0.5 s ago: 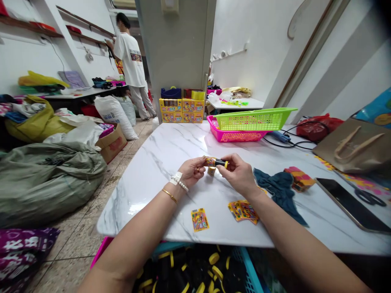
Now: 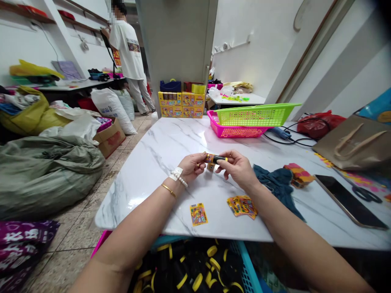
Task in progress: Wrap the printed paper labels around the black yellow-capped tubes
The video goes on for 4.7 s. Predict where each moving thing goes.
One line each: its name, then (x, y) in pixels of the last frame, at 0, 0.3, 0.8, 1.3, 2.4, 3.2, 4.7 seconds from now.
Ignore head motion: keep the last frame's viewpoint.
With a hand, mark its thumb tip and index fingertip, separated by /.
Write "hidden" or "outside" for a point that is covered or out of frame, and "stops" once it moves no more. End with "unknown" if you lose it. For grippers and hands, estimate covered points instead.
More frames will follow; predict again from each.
black tube with yellow cap: (220, 160) (221, 158) (219, 158) (221, 161) (214, 162) (215, 160) (213, 165)
yellow printed label: (210, 158) (210, 157) (210, 157) (211, 160) (208, 160) (214, 160) (212, 166)
left hand: (209, 153)/(210, 157) (206, 152)/(208, 155) (207, 152)/(208, 155) (210, 153)/(209, 158) (219, 162)/(216, 162) (216, 155)/(216, 155) (216, 153)/(216, 166)

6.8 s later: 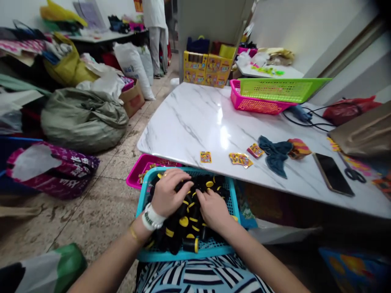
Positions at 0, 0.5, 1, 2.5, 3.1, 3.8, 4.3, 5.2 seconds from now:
yellow printed label: (206, 157) (207, 157) (217, 184) (194, 196) (201, 198) (198, 188) (213, 196) (206, 195)
black tube with yellow cap: hidden hidden hidden (205, 211) (213, 202) (210, 202) (213, 199) (218, 195)
left hand: (192, 181)/(194, 178) (207, 155)/(205, 155) (207, 183)/(206, 177) (193, 191)/(191, 195) (201, 191)/(199, 196) (201, 186)/(199, 188) (204, 183)/(211, 193) (206, 192)/(203, 194)
right hand: (203, 204)/(197, 189) (208, 208)/(198, 192) (220, 182)/(218, 192) (208, 219)/(198, 204) (209, 204)/(204, 190) (205, 207)/(204, 195) (205, 216)/(194, 201) (218, 198)/(216, 190)

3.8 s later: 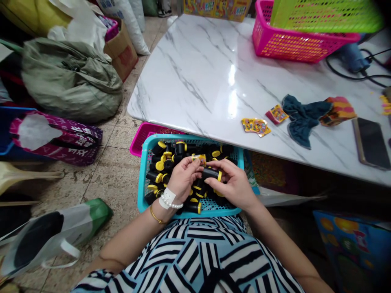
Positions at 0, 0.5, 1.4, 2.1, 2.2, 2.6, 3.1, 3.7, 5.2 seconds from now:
yellow printed label: (199, 160) (215, 169) (207, 167) (207, 169) (205, 168) (209, 152) (228, 62) (227, 72) (228, 68)
black tube with yellow cap: (211, 174) (215, 172) (222, 167) (219, 170) (216, 172) (222, 157) (231, 64) (229, 74) (229, 73)
left hand: (202, 158)/(200, 159) (205, 154)/(214, 165) (208, 164)/(204, 165) (208, 166)/(205, 167) (204, 163)/(200, 163) (213, 156)/(212, 144) (239, 56)/(231, 66) (234, 58)/(230, 74) (235, 72)/(230, 74)
right hand: (207, 179)/(205, 167) (206, 192)/(193, 173) (222, 171)/(220, 162) (215, 170)/(217, 164) (212, 176)/(213, 167) (221, 162)/(220, 147) (230, 66)/(233, 59) (229, 77)/(231, 70) (236, 63)/(229, 80)

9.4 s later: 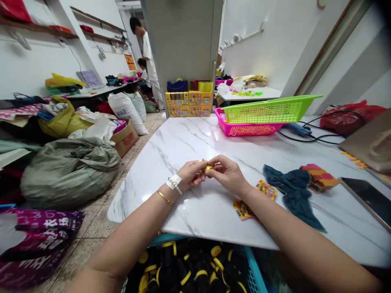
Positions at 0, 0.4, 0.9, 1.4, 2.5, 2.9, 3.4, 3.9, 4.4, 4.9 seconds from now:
yellow printed label: (208, 169) (208, 166) (207, 166) (211, 167) (208, 167) (204, 173) (173, 168) (116, 251) hidden hidden
black tube with yellow cap: (208, 170) (209, 168) (209, 167) (213, 167) (211, 168) (206, 174) (175, 169) (117, 250) hidden hidden
left hand: (211, 160)/(210, 170) (210, 161)/(210, 169) (209, 156)/(211, 169) (212, 160)/(211, 165) (208, 156)/(209, 169) (208, 156)/(207, 175) (174, 160)/(173, 170) (116, 239)/(120, 248) outside/(119, 281) outside
right hand: (207, 171)/(210, 165) (211, 170)/(213, 165) (212, 170)/(210, 168) (207, 172)/(210, 166) (208, 174)/(210, 167) (210, 175)/(208, 170) (220, 183)/(214, 165) outside (254, 218)/(251, 208) (258, 213)/(258, 216)

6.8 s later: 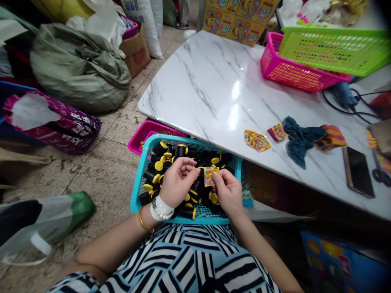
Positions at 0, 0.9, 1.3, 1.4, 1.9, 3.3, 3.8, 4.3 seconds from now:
yellow printed label: (211, 176) (206, 176) (199, 176) (197, 177) (188, 175) (198, 166) (206, 145) (243, 74)
black tube with yellow cap: hidden hidden hidden hidden hidden (210, 168) (228, 145) (275, 63)
left hand: (202, 171)/(198, 166) (194, 177)/(193, 173) (198, 182)/(197, 180) (197, 181)/(195, 181) (188, 172)/(188, 174) (196, 162)/(197, 167) (206, 140)/(207, 143) (242, 70)/(246, 68)
right hand: (213, 172)/(214, 183) (210, 178)/(209, 187) (202, 181)/(202, 191) (200, 182)/(199, 191) (208, 165)/(210, 156) (212, 173)/(206, 156) (228, 151)/(232, 141) (281, 64)/(279, 62)

